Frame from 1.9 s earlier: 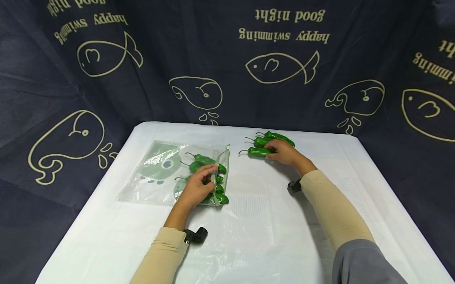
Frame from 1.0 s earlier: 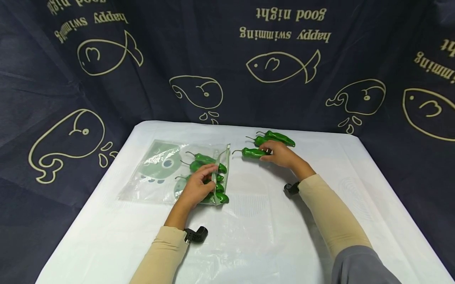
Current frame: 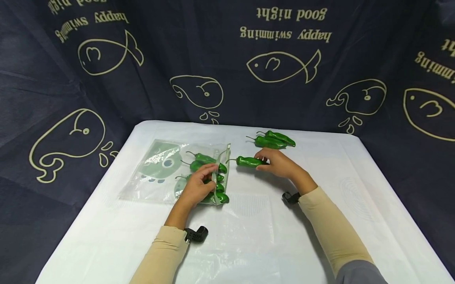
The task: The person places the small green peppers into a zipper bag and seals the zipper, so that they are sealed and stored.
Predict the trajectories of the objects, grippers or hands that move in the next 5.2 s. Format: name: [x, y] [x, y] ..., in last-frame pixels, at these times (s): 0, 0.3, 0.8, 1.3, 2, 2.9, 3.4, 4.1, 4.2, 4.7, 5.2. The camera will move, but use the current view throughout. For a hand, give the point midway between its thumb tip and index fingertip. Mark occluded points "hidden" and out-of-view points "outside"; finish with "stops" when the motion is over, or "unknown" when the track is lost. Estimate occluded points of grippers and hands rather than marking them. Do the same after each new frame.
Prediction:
small green pepper: [250, 162] [248, 167] [246, 174] [243, 179] [240, 185] [237, 189] [234, 189] [229, 188] [228, 188] [226, 187] [225, 187]
right hand: [256, 165] [255, 171] [253, 178] [250, 183] [246, 189] [243, 194] [240, 193] [235, 192] [234, 192] [230, 191] [228, 190]

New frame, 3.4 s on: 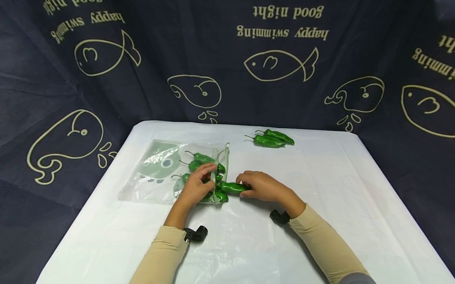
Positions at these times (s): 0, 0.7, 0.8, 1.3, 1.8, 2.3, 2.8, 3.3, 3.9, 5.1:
small green pepper: [233, 188] [228, 187] [227, 187] [225, 186] [224, 186] [225, 187] [225, 187] [224, 187] stops
small green pepper: [186, 179] [184, 178] [183, 178] [182, 178] [180, 177] [179, 177] [179, 177] [178, 177] [176, 176] [173, 176]
right hand: [239, 193] [233, 192] [232, 191] [229, 191] [227, 189] [228, 189] [234, 190] [232, 190] [227, 188] [225, 187]

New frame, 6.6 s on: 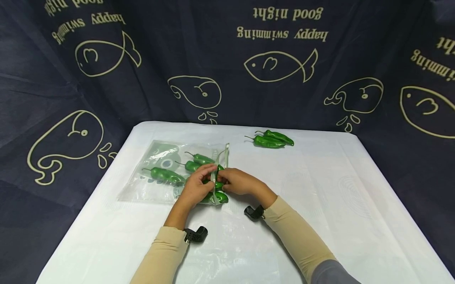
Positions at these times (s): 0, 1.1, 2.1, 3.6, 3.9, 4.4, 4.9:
right hand: [222, 186] [222, 187] [221, 187] [224, 176] [235, 168] [261, 151] [272, 143]

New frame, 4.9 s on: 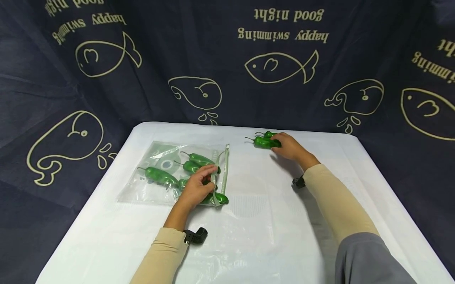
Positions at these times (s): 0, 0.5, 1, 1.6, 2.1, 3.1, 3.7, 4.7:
small green pepper: [267, 143] [265, 142] [263, 145] [261, 150] [256, 156] [249, 171] [246, 175] [239, 190]
right hand: [273, 144] [270, 144] [268, 146] [265, 152] [260, 159] [253, 173] [249, 178] [243, 191]

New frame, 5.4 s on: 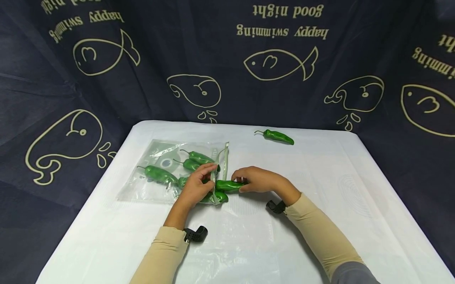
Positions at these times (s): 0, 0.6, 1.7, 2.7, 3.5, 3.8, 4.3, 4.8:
small green pepper: [230, 186] [228, 186] [228, 185] [224, 185] [224, 186] [224, 186] stops

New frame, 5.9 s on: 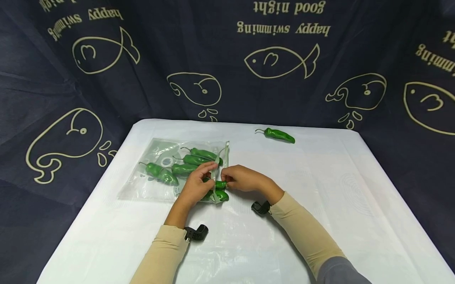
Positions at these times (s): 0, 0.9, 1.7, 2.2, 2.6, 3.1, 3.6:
right hand: [226, 185] [223, 187] [223, 187] [236, 170] [246, 157] [262, 146] [276, 136]

